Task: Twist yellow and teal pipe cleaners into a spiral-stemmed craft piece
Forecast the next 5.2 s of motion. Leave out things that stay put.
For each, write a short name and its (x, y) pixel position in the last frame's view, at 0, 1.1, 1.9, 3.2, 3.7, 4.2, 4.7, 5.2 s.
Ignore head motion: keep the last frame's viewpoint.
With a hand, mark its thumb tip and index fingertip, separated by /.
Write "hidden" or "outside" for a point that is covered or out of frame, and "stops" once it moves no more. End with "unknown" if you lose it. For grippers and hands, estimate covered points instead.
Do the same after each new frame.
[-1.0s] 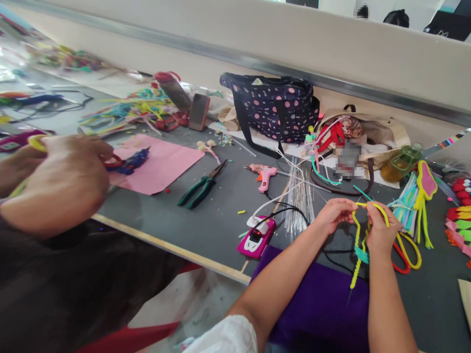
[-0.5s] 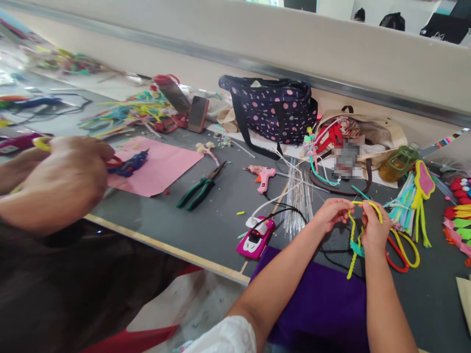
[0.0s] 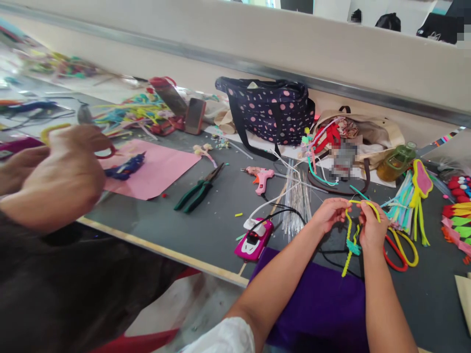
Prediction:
yellow and teal pipe cleaner craft piece: (353, 235) (354, 236) (347, 239) (341, 232) (345, 233) (349, 237) stops
left hand: (352, 205)/(351, 206) (353, 205)/(349, 205) (349, 204)/(346, 205) (351, 200)/(348, 204) (360, 210)/(356, 212) (362, 214)/(358, 215) (356, 208)/(353, 209) (357, 205)/(353, 206)
right hand: (363, 202)/(363, 203) (364, 203)/(365, 201) (365, 205)/(363, 205) (363, 209)/(361, 203) (375, 203)/(373, 200) (382, 204)/(381, 201) (397, 214)/(379, 212) (361, 203)/(359, 201)

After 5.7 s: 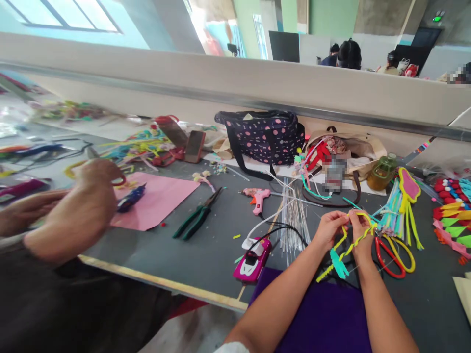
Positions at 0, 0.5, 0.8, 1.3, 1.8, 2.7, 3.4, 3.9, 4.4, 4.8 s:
yellow and teal pipe cleaner craft piece: (346, 247) (344, 249) (336, 241) (336, 241) (329, 242) (328, 242) (345, 232) (348, 219) (347, 222) (350, 225)
left hand: (351, 218)/(347, 219) (349, 219)/(347, 220) (351, 222)/(348, 222) (349, 222)/(350, 223) (354, 224)/(348, 227) (353, 224)/(353, 226) (318, 198)/(327, 201) (357, 222)/(357, 223) (358, 223)/(357, 227) (364, 230)/(359, 231)
right hand: (352, 211)/(351, 214) (352, 212)/(350, 215) (351, 213)/(351, 216) (354, 213)/(353, 217) (350, 215)/(350, 221) (354, 214)/(353, 218) (373, 210)/(372, 217) (366, 212)/(366, 217) (361, 216)/(359, 220) (365, 220)/(363, 228)

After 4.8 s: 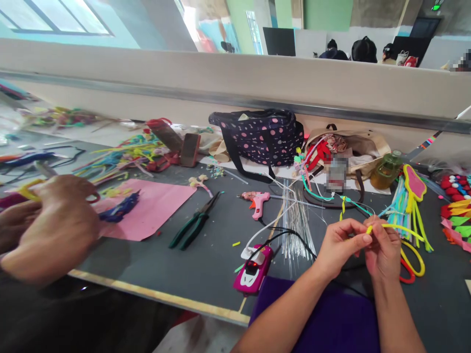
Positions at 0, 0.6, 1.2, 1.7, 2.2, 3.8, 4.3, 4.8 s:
yellow and teal pipe cleaner craft piece: (357, 230) (359, 250) (351, 246) (352, 253) (354, 252) (351, 253) stops
left hand: (373, 237)/(368, 237) (378, 246)/(382, 239) (369, 230)/(366, 232) (366, 231)/(363, 234) (363, 227)/(361, 228) (355, 220)/(352, 222) (353, 219)/(350, 220) (357, 223)/(355, 225)
right hand: (374, 225)/(371, 234) (387, 221)/(385, 233) (367, 221)/(367, 227) (368, 222)/(366, 226) (365, 220)/(365, 221) (366, 218)/(366, 219) (358, 224)/(361, 234) (364, 216)/(366, 212)

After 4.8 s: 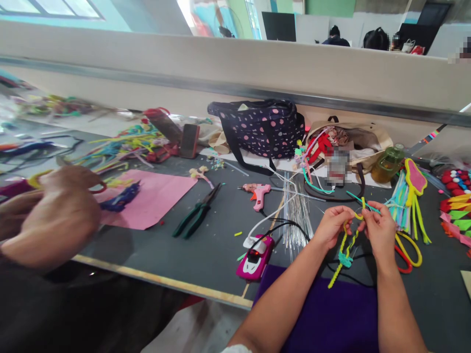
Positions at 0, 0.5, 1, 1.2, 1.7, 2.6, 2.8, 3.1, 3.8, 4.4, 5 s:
left hand: (357, 215)/(354, 217) (363, 220)/(360, 224) (373, 226)/(367, 231) (372, 227)/(366, 233) (369, 222)/(362, 228) (352, 214)/(348, 216) (350, 214)/(350, 216) (351, 212)/(350, 215) (347, 213)/(348, 213) (360, 215)/(356, 213) (373, 228)/(369, 227)
right hand: (363, 209)/(365, 205) (371, 211)/(369, 212) (374, 211)/(370, 212) (383, 213)/(380, 215) (377, 212)/(373, 216) (380, 210)/(377, 214) (380, 207)/(377, 211) (375, 208)/(373, 211) (373, 209)/(370, 209) (363, 210)/(361, 212) (371, 209)/(370, 212)

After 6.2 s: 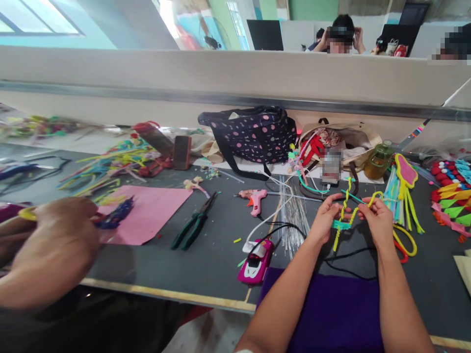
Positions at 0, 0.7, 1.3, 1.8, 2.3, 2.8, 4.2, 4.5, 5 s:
yellow and teal pipe cleaner craft piece: (346, 216) (349, 217) (349, 216) (337, 200) (340, 196) (339, 197) (349, 209) (347, 217) (320, 238)
left hand: (344, 204)/(343, 197) (354, 215)/(347, 198) (354, 215)/(347, 196) (327, 192)/(331, 186) (335, 200)/(339, 190) (343, 206)/(338, 198) (351, 214)/(350, 212) (325, 208)/(345, 210) (337, 204)/(339, 203)
right hand: (360, 204)/(362, 201) (357, 204)/(357, 201) (362, 202)/(361, 195) (352, 206)/(351, 210) (334, 217)/(336, 220) (332, 215)/(332, 219) (362, 202)/(361, 204) (358, 205)/(356, 206) (330, 220)/(328, 222)

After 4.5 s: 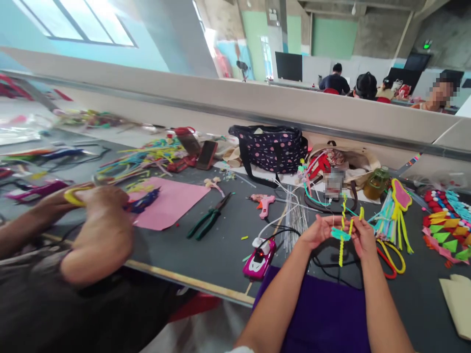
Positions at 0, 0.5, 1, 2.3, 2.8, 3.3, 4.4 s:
yellow and teal pipe cleaner craft piece: (344, 228) (319, 244) (319, 248) (321, 249) (323, 250) (323, 250) (326, 248)
left hand: (326, 217)/(343, 222) (337, 216)/(339, 216) (337, 219)/(337, 221) (343, 224)/(343, 226) stops
right hand: (354, 219)/(353, 220) (330, 229)/(327, 231) (348, 220)/(348, 221) (344, 221)/(343, 219) (343, 219)/(343, 220) (344, 219)/(344, 220) (336, 223)/(329, 214)

